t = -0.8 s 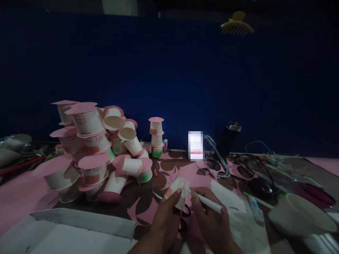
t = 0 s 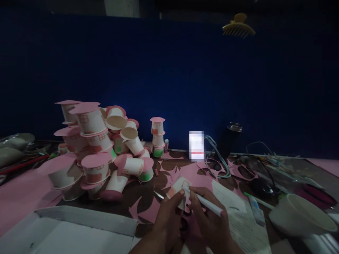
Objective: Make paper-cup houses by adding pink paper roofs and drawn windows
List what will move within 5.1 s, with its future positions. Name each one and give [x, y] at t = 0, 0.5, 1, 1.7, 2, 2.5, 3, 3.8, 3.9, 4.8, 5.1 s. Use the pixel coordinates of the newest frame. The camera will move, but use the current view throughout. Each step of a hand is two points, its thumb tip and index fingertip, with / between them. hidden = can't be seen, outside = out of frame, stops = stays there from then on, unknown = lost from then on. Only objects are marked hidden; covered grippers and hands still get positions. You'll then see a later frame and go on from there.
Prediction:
white marker with pink end: [207, 202] [207, 202] [207, 201] [209, 201] [208, 200] [208, 200] [209, 200] [212, 202] [214, 203] [210, 200] [210, 199]
right hand: [193, 198]/[189, 192] [193, 197]/[188, 193] [193, 198]/[188, 192] [196, 194]/[192, 190] [195, 196]/[190, 190] [195, 195]/[190, 192] [195, 195]/[192, 191] [198, 193]/[195, 191] stops

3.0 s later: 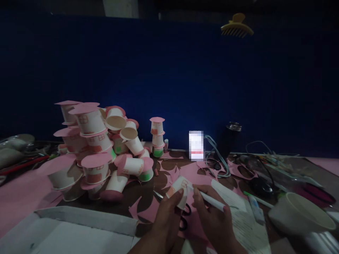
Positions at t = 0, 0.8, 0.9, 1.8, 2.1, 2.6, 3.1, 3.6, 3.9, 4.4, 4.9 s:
white paper cup with drawn door and windows: [179, 192] [179, 192] [179, 192] [179, 192] [179, 192] [179, 192] [179, 192] [180, 192] [180, 192] [179, 189] [180, 185]
white marker with pink end: [208, 199] [212, 201] [214, 202] [210, 199] [210, 198] [210, 198] [209, 199] [209, 200] [208, 201] [210, 190] [200, 191]
right hand: [194, 195]/[192, 190] [198, 192]/[195, 190] [200, 192]/[197, 188] [198, 192]/[195, 189] [197, 191]/[195, 189] [197, 192]/[195, 190] [196, 193]/[194, 191] [197, 193]/[191, 194] [194, 197]/[189, 194] [202, 183]/[200, 175] [191, 188]/[191, 180]

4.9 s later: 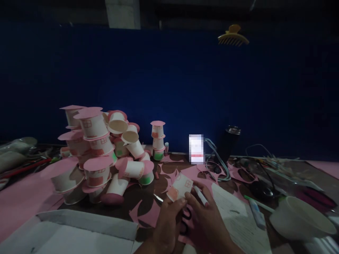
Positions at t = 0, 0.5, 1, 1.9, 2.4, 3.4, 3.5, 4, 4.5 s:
white paper cup with drawn door and windows: [180, 188] [191, 187] [181, 192] stops
white marker with pink end: [200, 195] [209, 192] [209, 191] [213, 205] [212, 204] stops
left hand: [185, 198]/[187, 193] [180, 188]/[190, 187] [175, 188]/[178, 190] [181, 191]/[183, 188] [182, 190]/[184, 189] [183, 191]/[184, 189] [183, 191]/[185, 190] [181, 191]/[185, 193] unknown
right hand: [191, 192]/[191, 183] [198, 188]/[198, 181] [198, 186]/[199, 177] [200, 198]/[196, 191] [199, 196]/[196, 191] [195, 197]/[193, 192] stops

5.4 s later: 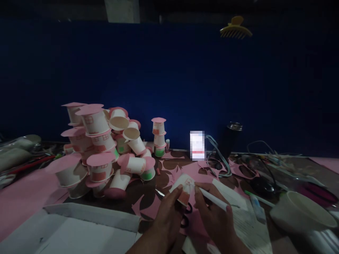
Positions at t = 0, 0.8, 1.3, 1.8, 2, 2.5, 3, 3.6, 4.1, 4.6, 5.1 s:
white paper cup with drawn door and windows: [182, 189] [182, 188] [182, 188] [182, 189] [182, 189] [182, 189] [180, 185] [181, 184] [188, 178] [182, 174] [182, 175]
white marker with pink end: [211, 198] [216, 199] [214, 198] [213, 198] [212, 198] [210, 199] [223, 196] [202, 190] [208, 189] [209, 194] [209, 200]
left hand: [181, 186]/[185, 185] [181, 185]/[185, 184] [183, 185]/[185, 185] [183, 185]/[185, 185] [182, 185]/[184, 185] [181, 186]/[183, 187] [176, 182]/[177, 181] [174, 181]/[178, 181] [189, 191]/[186, 189] [181, 186]/[180, 187] [180, 188]/[180, 189]
right hand: [198, 190]/[195, 188] [200, 190]/[199, 186] [200, 189]/[198, 185] [198, 189]/[197, 187] [197, 191]/[195, 187] [196, 192]/[193, 189] [210, 181]/[208, 174] [190, 190]/[185, 181] [197, 184]/[197, 174] unknown

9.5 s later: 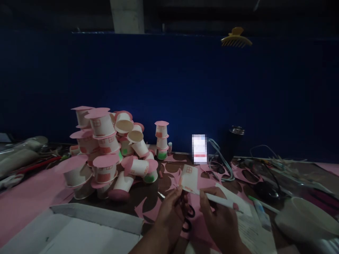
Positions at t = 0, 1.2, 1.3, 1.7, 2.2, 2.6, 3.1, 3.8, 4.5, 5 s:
white marker with pink end: [216, 199] [215, 200] [216, 200] [216, 200] [228, 197] [210, 193] [216, 190] [211, 202] [209, 200] [213, 199]
left hand: [181, 188]/[183, 190] [180, 187]/[182, 191] [179, 187]/[180, 190] [180, 186]/[181, 190] [176, 186]/[177, 186] [180, 187]/[182, 190] [188, 190]/[189, 192] [188, 189]/[191, 190] [193, 193]/[195, 198] [193, 191]/[194, 198]
right hand: [202, 193]/[202, 196] [201, 194]/[199, 199] [200, 194]/[199, 200] [201, 195]/[200, 199] [217, 185]/[215, 177] [199, 184]/[200, 182] [210, 184]/[209, 176] [199, 198]/[194, 193] [199, 196]/[192, 195] [199, 194]/[194, 193]

